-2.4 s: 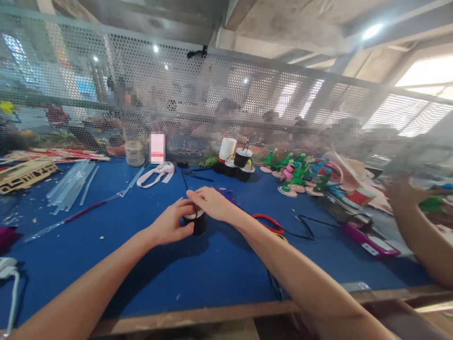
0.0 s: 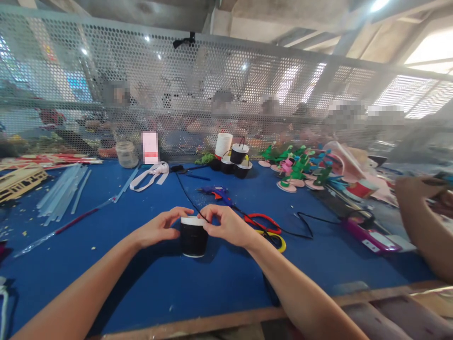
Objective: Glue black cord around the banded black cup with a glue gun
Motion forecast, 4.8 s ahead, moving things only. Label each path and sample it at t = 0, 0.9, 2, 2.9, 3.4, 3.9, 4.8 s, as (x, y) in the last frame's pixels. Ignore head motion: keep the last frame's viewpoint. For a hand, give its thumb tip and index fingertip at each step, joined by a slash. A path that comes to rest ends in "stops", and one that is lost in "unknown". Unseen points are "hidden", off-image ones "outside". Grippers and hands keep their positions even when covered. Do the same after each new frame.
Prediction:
black cup with white rim: (193, 236) (192, 236) (184, 203) stops
blue glue gun: (217, 194) (217, 194) (218, 192) (213, 197) (212, 205) stops
black cord: (186, 194) (181, 190) (177, 179) stops
left hand: (183, 235)/(191, 226) (191, 231)/(190, 230) (180, 200)/(175, 202) (181, 201)/(174, 204) (180, 200)/(175, 204) (181, 202)/(177, 205) (179, 204)/(177, 207)
right hand: (205, 226)/(213, 224) (201, 228)/(206, 228) (224, 200)/(226, 200) (208, 203)/(211, 209) (206, 213)/(207, 212) stops

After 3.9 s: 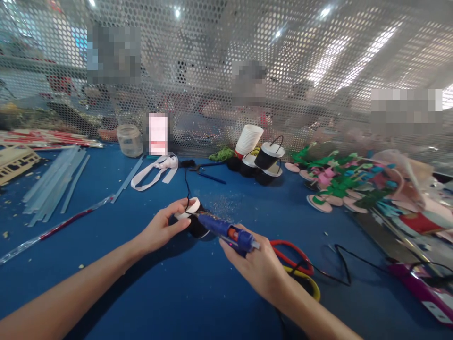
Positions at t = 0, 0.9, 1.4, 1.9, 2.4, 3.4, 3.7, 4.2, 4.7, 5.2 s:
blue glue gun: (230, 234) (231, 233) (229, 232) (233, 225) (231, 228) (234, 219) (233, 221) (225, 235) (231, 215) (230, 212)
right hand: (223, 241)/(223, 241) (226, 240)/(224, 242) (225, 238)/(224, 243) (225, 236)/(226, 242) (226, 237)/(226, 243) (226, 229)/(233, 242) (226, 233)/(232, 243) (222, 241)/(225, 246) (225, 224)/(236, 237) (224, 223)/(236, 237)

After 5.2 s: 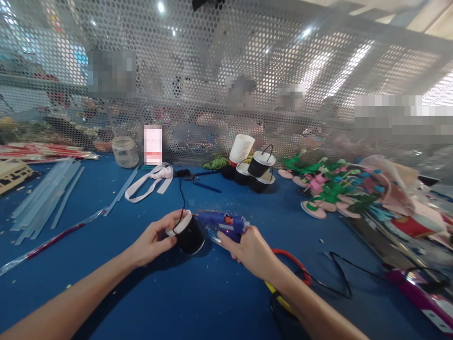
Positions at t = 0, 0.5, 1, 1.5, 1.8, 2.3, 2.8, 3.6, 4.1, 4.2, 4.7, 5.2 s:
black cup with white rim: (188, 233) (188, 234) (188, 234) (189, 234) (189, 233) (189, 232) (187, 235) (193, 243) (195, 246) (195, 247) (194, 252) (199, 241)
blue glue gun: (224, 223) (225, 232) (218, 246) (227, 229) (226, 222) (237, 200) (238, 203) (241, 210) stops
black cord: (182, 194) (182, 194) (182, 194) (182, 194) (182, 194) (182, 194) (182, 194) (196, 192) (198, 193) (197, 194) (199, 197) (186, 196)
left hand: (181, 237)/(177, 239) (179, 237)/(170, 238) (181, 238)/(173, 239) (180, 237)/(171, 240) (180, 237)/(175, 239) (178, 236)/(174, 236) (180, 245)/(183, 245) (185, 239)/(181, 242) (181, 237)/(181, 238) (179, 237)/(181, 237) (175, 241)/(191, 233) (189, 245)/(195, 231)
right hand: (219, 234)/(231, 249) (218, 241)/(227, 252) (215, 252)/(218, 259) (220, 239)/(227, 251) (219, 232)/(227, 245) (232, 209)/(236, 212) (217, 206)/(215, 215) (207, 214)/(208, 216) (210, 214)/(215, 219) (210, 214)/(216, 219) (212, 225)/(219, 228) (208, 229)/(215, 233)

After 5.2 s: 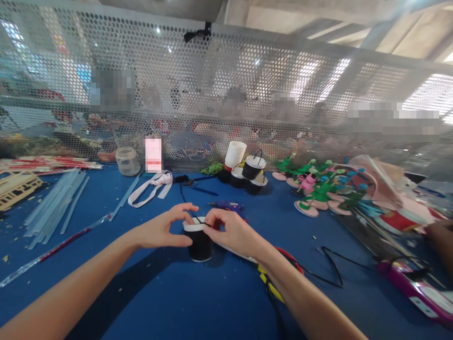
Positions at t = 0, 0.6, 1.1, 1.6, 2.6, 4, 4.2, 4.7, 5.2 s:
black cup with white rim: (198, 239) (197, 242) (195, 243) (201, 229) stops
blue glue gun: (230, 207) (230, 207) (230, 207) (229, 207) (227, 225) (225, 231) (226, 229) (229, 225) (229, 226)
left hand: (189, 243)/(194, 230) (196, 237)/(195, 236) (199, 233)/(194, 238) (194, 227)/(190, 229) (192, 223)/(185, 227) stops
right hand: (206, 228)/(212, 231) (204, 229)/(210, 230) (199, 232)/(206, 233) (236, 211)/(238, 212) (223, 235)/(227, 246) (224, 238)/(223, 241) (223, 238)/(226, 246) (224, 238)/(233, 252) (226, 236)/(232, 251)

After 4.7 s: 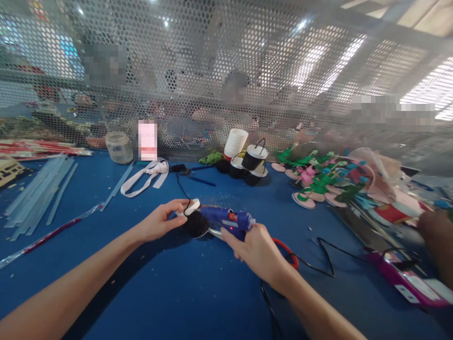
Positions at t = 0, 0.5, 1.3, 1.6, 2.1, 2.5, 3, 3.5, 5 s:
blue glue gun: (228, 219) (227, 220) (230, 213) (230, 215) (219, 228) (230, 211) (229, 209) (230, 211) (232, 210)
right hand: (220, 231)/(229, 245) (222, 229)/(228, 244) (224, 224)/(230, 238) (224, 225)/(231, 239) (218, 235)/(218, 238) (225, 222)/(229, 235) (224, 220)/(229, 234) (225, 222)/(230, 236) (225, 220)/(232, 235)

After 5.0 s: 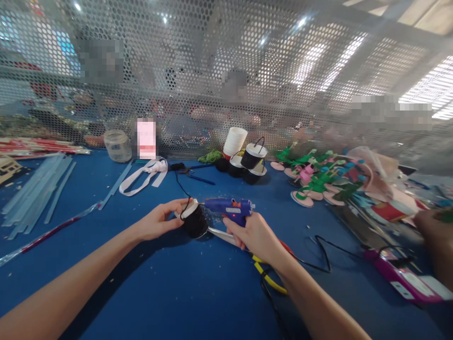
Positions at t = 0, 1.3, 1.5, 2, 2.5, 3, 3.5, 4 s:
black cup with white rim: (194, 219) (187, 217) (187, 217) (190, 220) (192, 226) (195, 232) (194, 231) (196, 238)
black cord: (180, 185) (177, 184) (178, 184) (178, 186) (197, 184) (197, 187) stops
left hand: (185, 220)/(179, 222) (184, 216)/(183, 217) (185, 216)/(185, 219) (186, 217)/(185, 220) (189, 219)/(182, 224) (189, 224)/(181, 228) (187, 222)/(179, 227) (183, 228)/(183, 233)
right hand: (223, 218)/(231, 233) (187, 218)/(189, 215) (190, 213)/(191, 216) (196, 207)/(199, 208) (213, 203)/(214, 198) (212, 207)/(211, 204) (215, 207)/(215, 209) (206, 211)/(208, 213)

